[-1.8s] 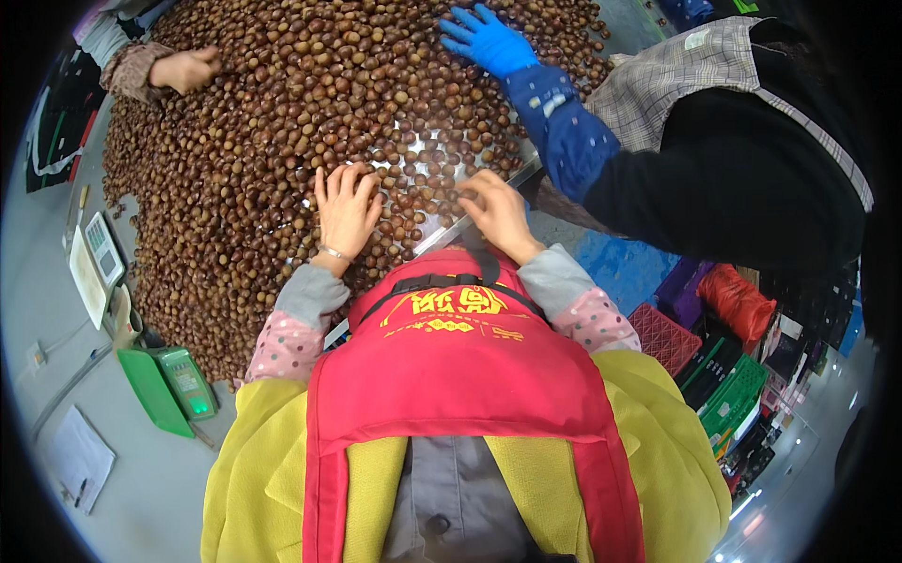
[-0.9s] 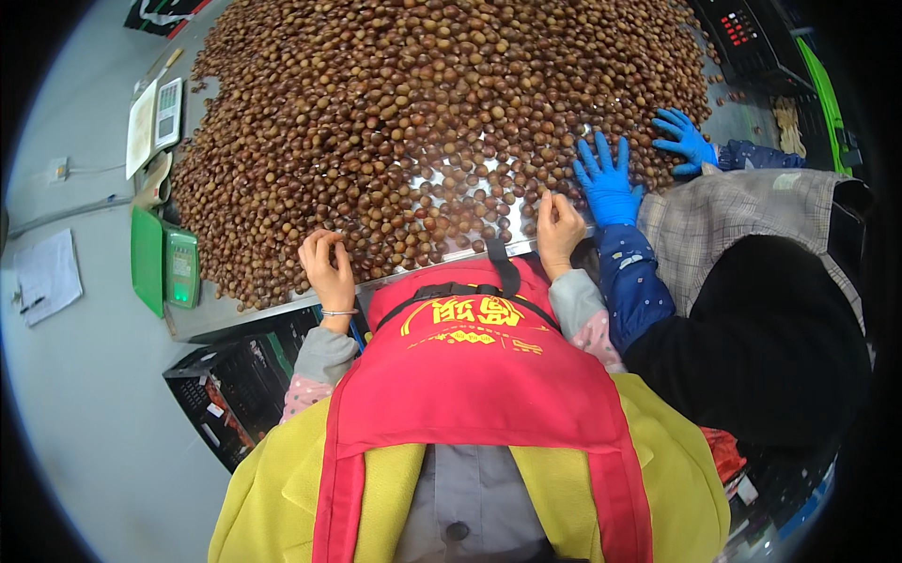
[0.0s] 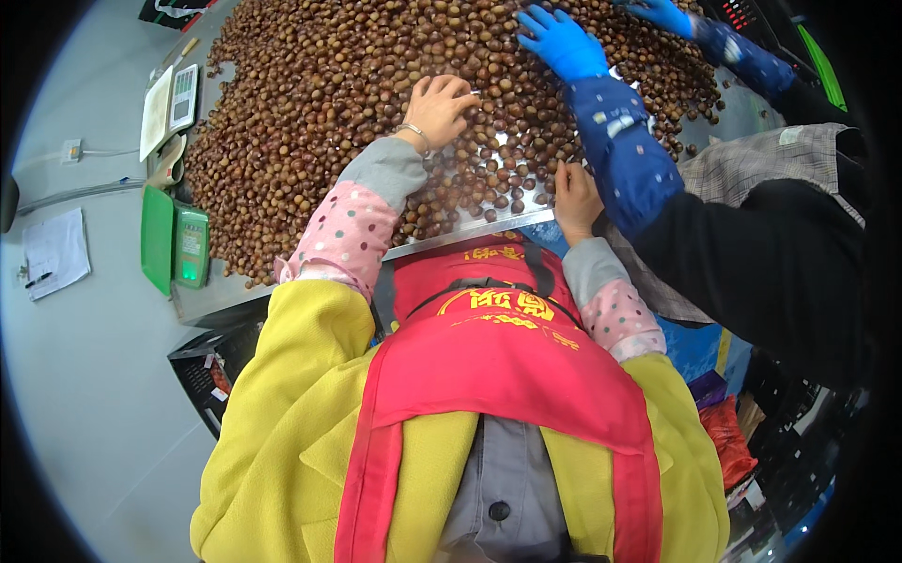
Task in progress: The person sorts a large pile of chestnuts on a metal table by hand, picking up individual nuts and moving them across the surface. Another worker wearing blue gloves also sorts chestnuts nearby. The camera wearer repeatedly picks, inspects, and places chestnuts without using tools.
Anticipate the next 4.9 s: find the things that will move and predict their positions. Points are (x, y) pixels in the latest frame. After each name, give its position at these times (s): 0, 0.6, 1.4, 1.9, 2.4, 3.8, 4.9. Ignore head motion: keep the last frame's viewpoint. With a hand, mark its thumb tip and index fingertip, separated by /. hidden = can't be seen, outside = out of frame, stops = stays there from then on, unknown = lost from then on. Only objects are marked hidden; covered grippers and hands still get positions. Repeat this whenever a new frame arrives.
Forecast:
left hand: (457, 118)/(477, 99) (404, 181)/(419, 162) (529, 60)/(535, 55) (504, 135)/(509, 120) (425, 153)/(421, 139) (356, 152)/(348, 129) (468, 194)/(467, 193)
right hand: (560, 165)/(564, 177) (561, 170)/(565, 177) (558, 183)/(565, 194) (565, 177)/(570, 193) (562, 172)/(568, 186) (559, 160)/(561, 175) (426, 26)/(417, 8)

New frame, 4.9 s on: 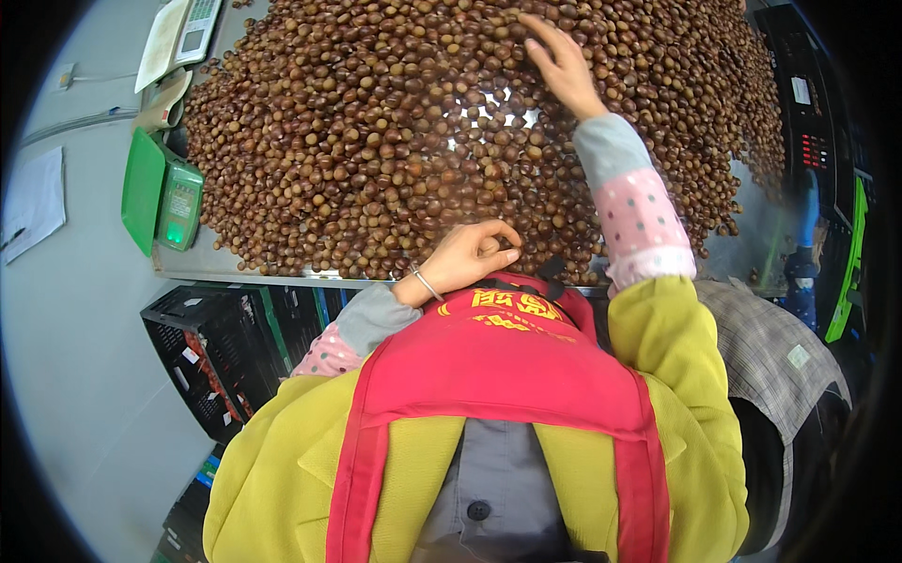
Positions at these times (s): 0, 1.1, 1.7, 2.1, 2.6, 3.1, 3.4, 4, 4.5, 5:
left hand: (512, 256)/(509, 250) (493, 232)/(486, 228) (491, 229)/(494, 227) (489, 228)/(493, 226) (488, 227)/(491, 227) (490, 227)/(494, 228) (490, 229)/(492, 230) (497, 226)/(500, 222) (584, 197)/(583, 187) (609, 16)/(619, 10)
right hand: (526, 40)/(522, 14) (425, 175)/(419, 133) (608, 62)/(625, 52) (518, 94)/(549, 66) (495, 152)/(505, 133) (519, 160)/(509, 129) (565, 121)/(580, 89) (519, 134)/(535, 106) (563, 153)/(546, 157) (553, 187)/(558, 204)

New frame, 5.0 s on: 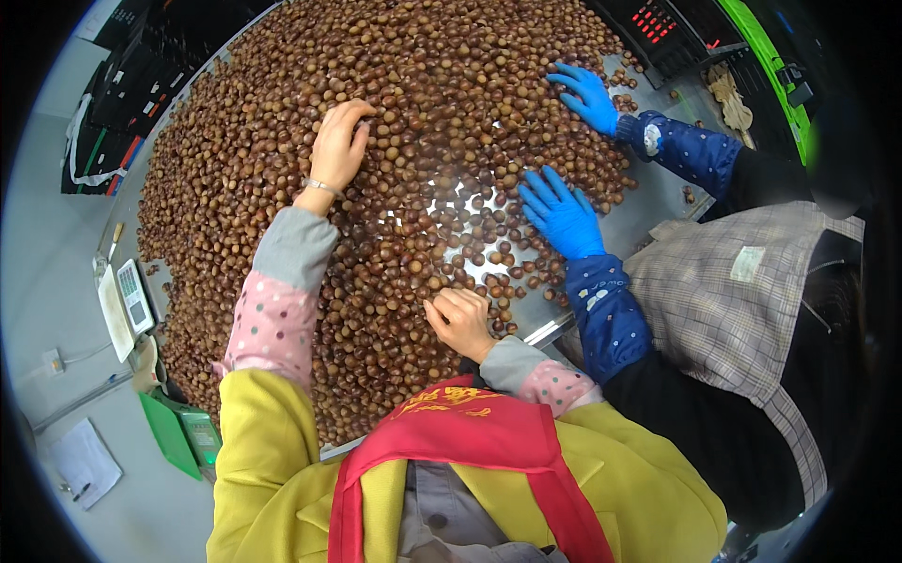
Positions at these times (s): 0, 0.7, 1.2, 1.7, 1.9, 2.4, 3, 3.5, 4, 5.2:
left hand: (367, 123)/(370, 109) (386, 187)/(371, 169) (354, 266)/(347, 243) (324, 290)/(317, 277) (286, 205)/(282, 192) (319, 172)/(311, 159) (394, 224)/(375, 192) (403, 220)/(398, 183) (327, 250)/(314, 225) (310, 153)/(306, 130)

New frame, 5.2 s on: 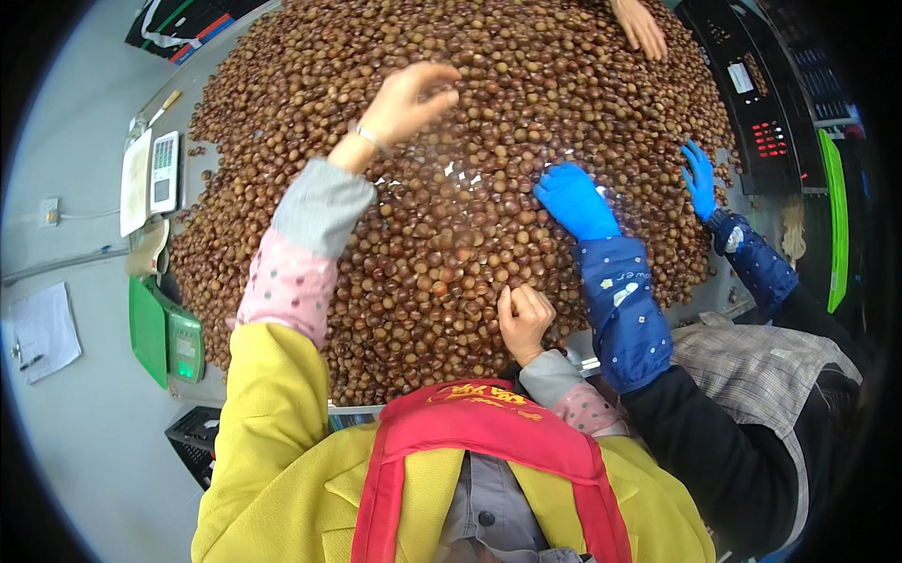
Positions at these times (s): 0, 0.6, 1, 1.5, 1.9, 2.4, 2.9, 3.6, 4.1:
left hand: (456, 106)/(458, 82) (472, 131)/(473, 115) (494, 215)/(500, 186) (474, 66)/(475, 47) (509, 124)/(502, 86) (548, 210)/(558, 170) (434, 73)/(438, 56) (448, 176)/(456, 136) (453, 250)/(465, 219)
right hand: (507, 288)/(514, 304) (504, 289)/(514, 307) (550, 249)/(523, 257) (503, 265)/(513, 281) (503, 247)/(512, 264) (505, 245)/(513, 260) stops

